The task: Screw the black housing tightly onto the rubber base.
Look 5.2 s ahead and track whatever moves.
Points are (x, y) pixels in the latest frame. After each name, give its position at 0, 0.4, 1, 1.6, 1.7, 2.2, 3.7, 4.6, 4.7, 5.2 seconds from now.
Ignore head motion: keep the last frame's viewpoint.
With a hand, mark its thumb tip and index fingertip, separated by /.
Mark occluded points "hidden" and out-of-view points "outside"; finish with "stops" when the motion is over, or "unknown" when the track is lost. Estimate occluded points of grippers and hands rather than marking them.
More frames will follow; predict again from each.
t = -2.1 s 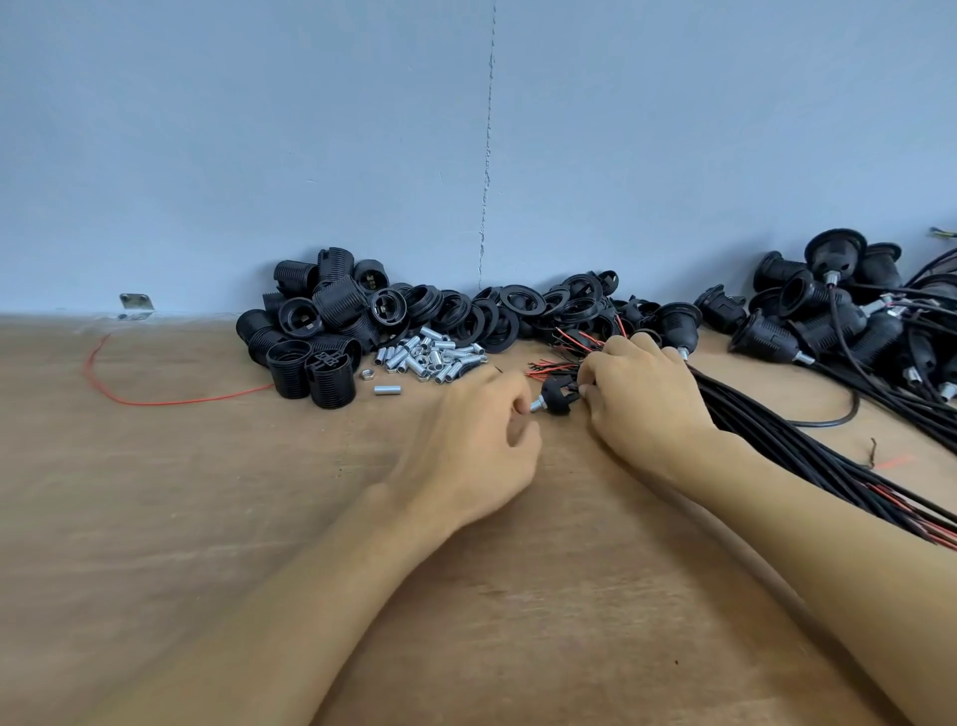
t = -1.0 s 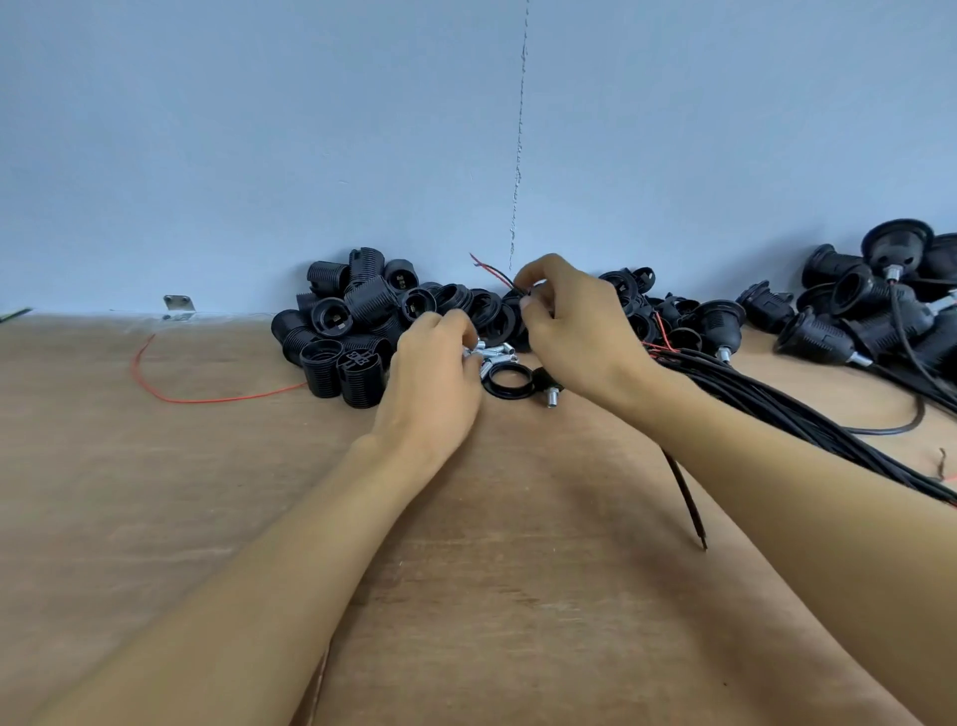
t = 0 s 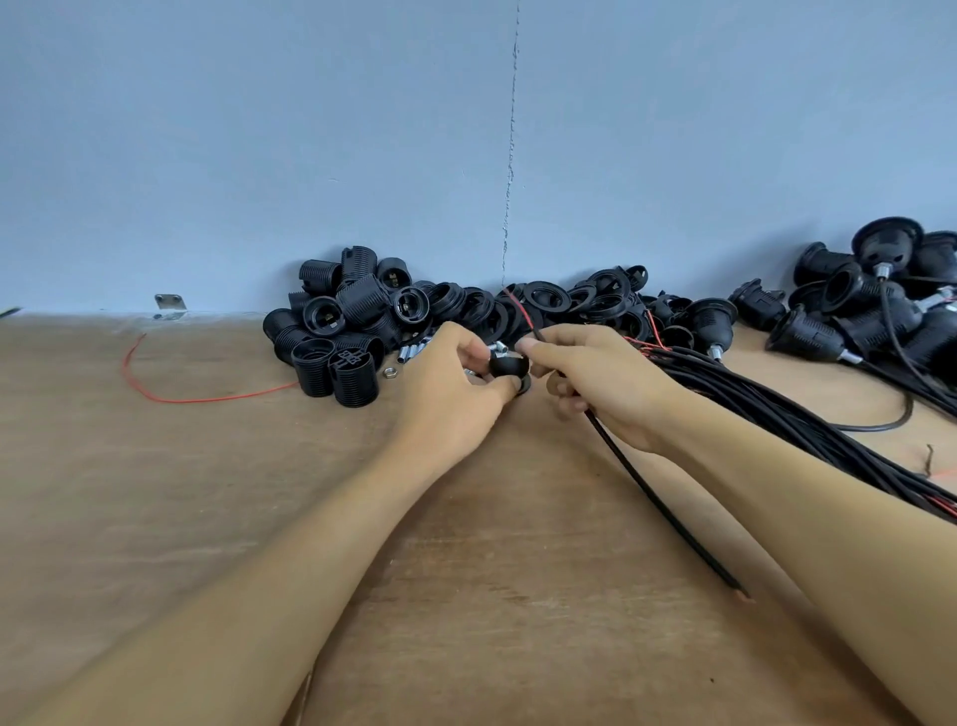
black socket base cap with metal stem: (510, 367) (517, 388) (510, 381) (507, 395) (508, 397) (507, 396) (557, 373) (488, 340) (484, 343) (534, 373)
black cable with red and black wire ends: (618, 452) (597, 432) (582, 399) (641, 255) (641, 255) (631, 263) (571, 327) (581, 357) (628, 342) hidden
left hand: (520, 375)/(490, 352) (508, 409)/(527, 367) (515, 399)/(511, 341) (519, 415)/(516, 352) (522, 416)/(517, 353) (521, 410)/(515, 350) (588, 377)/(591, 350) (488, 326)/(470, 327) (486, 330)/(475, 331) (546, 377)/(531, 379)
right hand: (528, 341)/(517, 354) (558, 327)/(555, 318) (563, 348)/(569, 374) (598, 283)/(607, 272) (605, 281)/(611, 269) (594, 296)/(598, 281) (561, 281)/(539, 310) (597, 338)/(591, 364) (642, 328)/(638, 347) (545, 348)/(536, 346)

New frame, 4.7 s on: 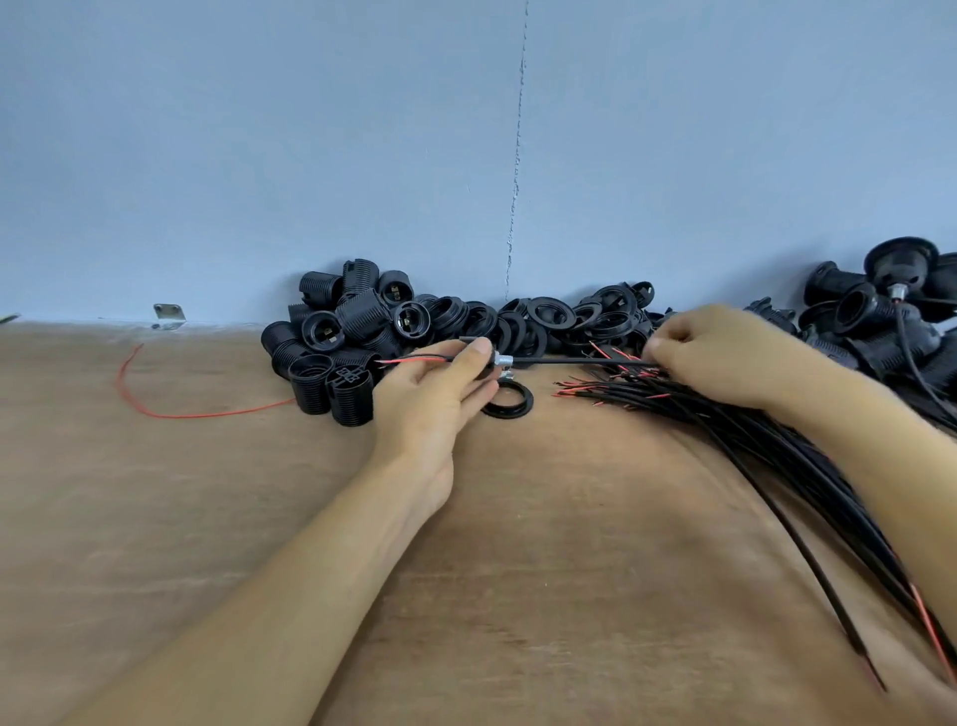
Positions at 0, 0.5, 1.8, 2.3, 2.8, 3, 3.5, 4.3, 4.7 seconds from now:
black socket base cap with metal stem: (486, 361) (537, 393) (553, 414) (571, 420) (606, 401) (607, 400) (602, 407) (590, 444) (591, 442)
black cable with red and black wire ends: (636, 362) hidden (683, 420) (693, 437) (731, 454) (730, 455) (727, 456) (736, 456) (736, 456)
black threaded socket housing: (351, 397) (351, 397) hidden (490, 408) (491, 399) (487, 397) (488, 403) (474, 406) (472, 407)
left hand: (488, 348)/(478, 348) (550, 397)/(534, 399) (448, 397)/(451, 371) (506, 428)/(488, 362) (505, 419)/(504, 374) (504, 416)/(493, 371) (516, 418)/(490, 374) (525, 389)/(537, 392) (524, 395)/(532, 398)
right hand: (649, 347)/(645, 367) (549, 367)/(539, 364) (520, 431)/(527, 396) (538, 435)/(525, 408) (564, 390)/(550, 385) (549, 382)/(546, 391) (531, 397)/(541, 407) (544, 383)/(540, 401) (550, 379)/(547, 392)

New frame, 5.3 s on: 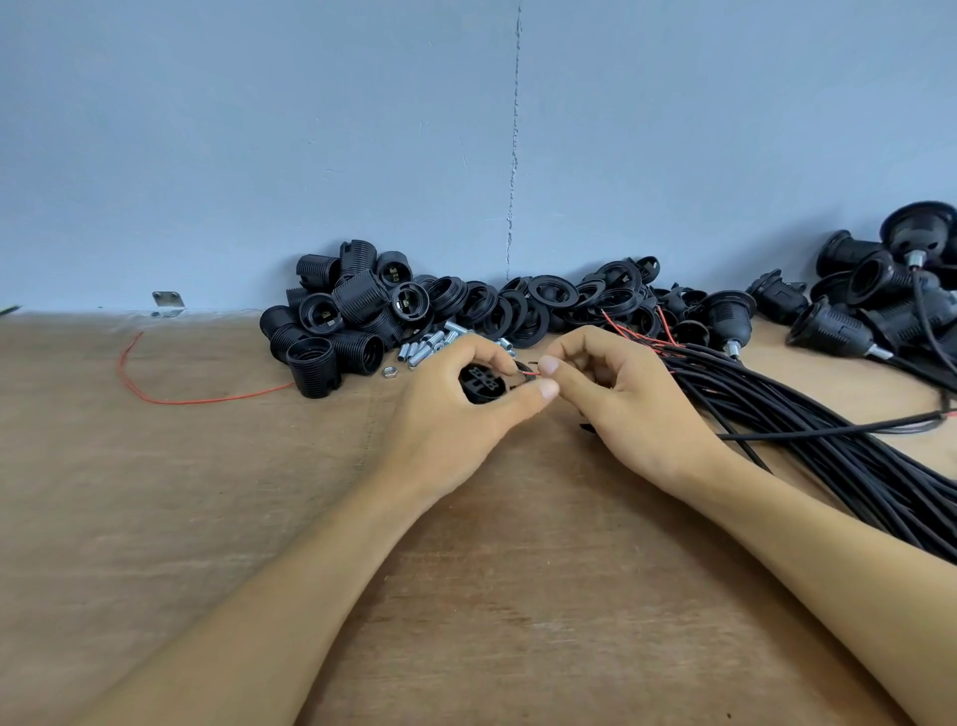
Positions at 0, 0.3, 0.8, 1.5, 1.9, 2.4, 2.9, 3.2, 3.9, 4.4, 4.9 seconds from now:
black cable with red and black wire ends: (743, 437) (746, 441) (744, 451) (745, 452) (742, 451) (741, 452) (740, 455) (739, 454) (744, 459) stops
black threaded socket housing: (481, 383) (485, 376) (496, 380) (497, 378) (497, 377) (495, 379) (502, 390) (505, 392) (513, 399) (508, 396) (508, 394)
left hand: (545, 390)/(520, 368) (497, 400)/(505, 349) (489, 408)/(515, 361) (490, 408)/(516, 354) (490, 406)/(515, 353) (491, 404)/(512, 336) (519, 411)/(527, 372) (525, 414)/(527, 373) (545, 416)/(535, 393) (536, 419)/(529, 377) (528, 417)/(526, 380)
right hand: (541, 362)/(540, 374) (539, 363)/(543, 376) (533, 378)/(531, 380) (534, 372)/(541, 388) (537, 371)/(544, 387) (537, 375)/(543, 380) (539, 375)/(539, 383) (539, 380)/(537, 385) (546, 388)/(545, 390) (546, 377)/(544, 376) (542, 381)/(545, 385)

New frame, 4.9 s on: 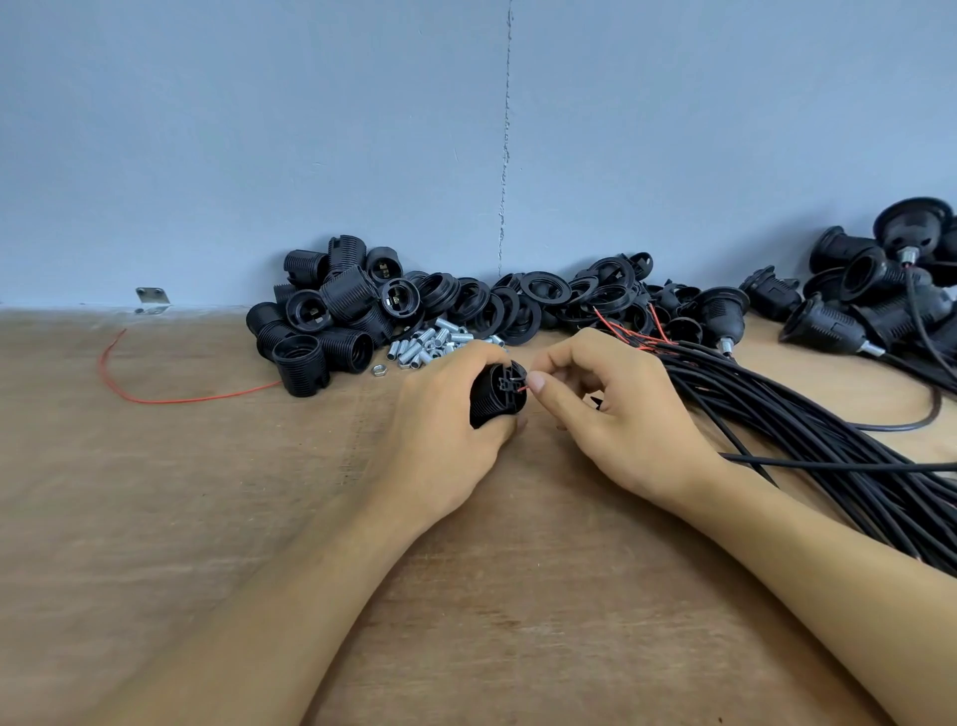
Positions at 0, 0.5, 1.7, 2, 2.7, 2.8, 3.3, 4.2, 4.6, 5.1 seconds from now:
black socket base cap with metal stem: hidden hidden hidden hidden (594, 408) (593, 412) (584, 371) (577, 382) (567, 388) (559, 389)
black cable with red and black wire ends: (737, 458) (733, 459) (730, 465) (735, 466) (733, 464) (733, 456) (754, 443) (744, 446) (742, 450) (746, 455)
black threaded socket housing: (498, 392) (500, 397) (498, 405) (499, 396) (480, 389) (478, 387) (481, 374) (483, 359) (478, 360) (515, 379)
left hand: (519, 416)/(516, 378) (515, 414)/(518, 374) (502, 416)/(515, 385) (498, 412)/(513, 377) (504, 409)/(476, 354) (509, 410)/(477, 357) (516, 394)/(482, 348) (499, 367)/(493, 313) (465, 345)/(479, 333) (506, 368)/(511, 349)
right hand: (533, 379)/(535, 383) (531, 386)/(534, 393) (522, 394)/(528, 402) (528, 390)/(528, 391) (533, 418)/(549, 367) (546, 436)/(558, 379) (563, 387)/(576, 346) (554, 411)/(555, 359) (542, 413)/(549, 353) (536, 414)/(534, 349)

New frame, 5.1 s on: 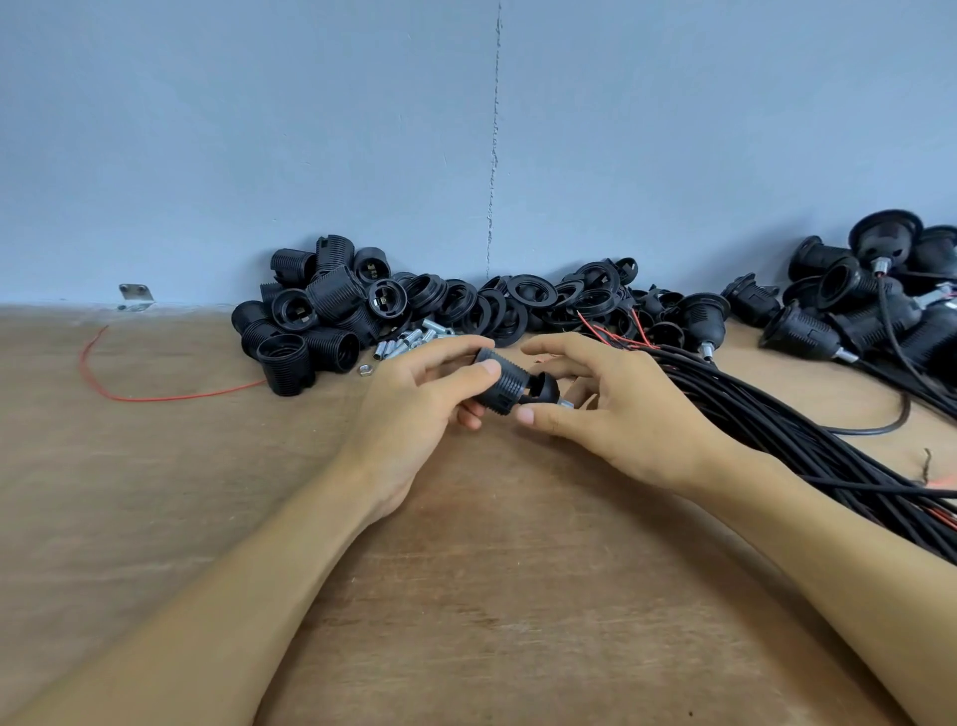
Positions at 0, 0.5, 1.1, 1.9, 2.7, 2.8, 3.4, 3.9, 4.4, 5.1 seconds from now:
black socket base cap with metal stem: (543, 391) (543, 390) (547, 382) (548, 386) (544, 377) (544, 376) (541, 369) stops
black cable with red and black wire ends: (722, 457) (719, 460) (724, 464) (722, 468) (713, 441) (711, 442) (708, 431) stops
black threaded socket housing: (499, 380) (504, 386) (500, 379) (502, 383) (533, 391) (534, 390) (513, 395) (506, 390) (517, 392) (520, 390)
left hand: (491, 369)/(496, 350) (491, 369)/(498, 359) (488, 360)/(491, 361) (498, 374)/(492, 355) (569, 415)/(520, 389) (566, 409)/(519, 387) (529, 389)/(544, 355) (531, 395)/(529, 340) (542, 414)/(540, 329) (547, 399)/(510, 316)
right hand: (519, 415)/(519, 351) (522, 413)/(521, 342) (523, 403)/(520, 343) (521, 408)/(522, 329) (513, 429)/(522, 343) (511, 426)/(523, 340) (485, 452)/(528, 300) (502, 441)/(508, 339) (520, 432)/(516, 334) (530, 418)/(513, 346)

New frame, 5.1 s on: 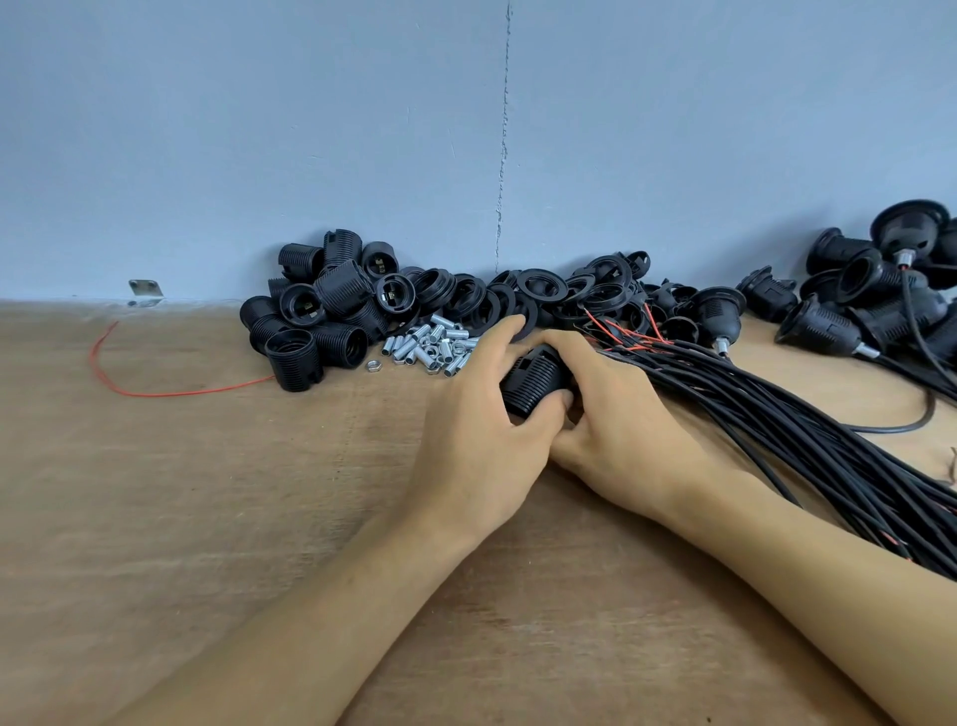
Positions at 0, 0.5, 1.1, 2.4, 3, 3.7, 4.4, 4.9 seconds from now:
black socket base cap with metal stem: (550, 362) (556, 356) (552, 362) (551, 382) (551, 376) (546, 366) stops
black threaded socket housing: (531, 386) (537, 381) (538, 382) (516, 386) (518, 382) (507, 389) (507, 346) (510, 355)
black plastic shade ring: (541, 286) (541, 286) (541, 286) (538, 285) (544, 268) (484, 347) (469, 338) (478, 355)
left hand: (558, 395)/(521, 311) (571, 396)/(542, 355) (567, 396)/(545, 409) (523, 404)/(514, 375) (523, 410)/(520, 371) (458, 324)/(464, 321) (482, 335)/(474, 342) (473, 339)/(474, 335)
right hand: (541, 414)/(524, 341) (512, 409)/(531, 346) (514, 408)/(526, 361) (539, 318)/(534, 293) (544, 271)/(541, 273) (526, 328)/(513, 348) (512, 376)/(511, 311) (514, 377)/(523, 316)

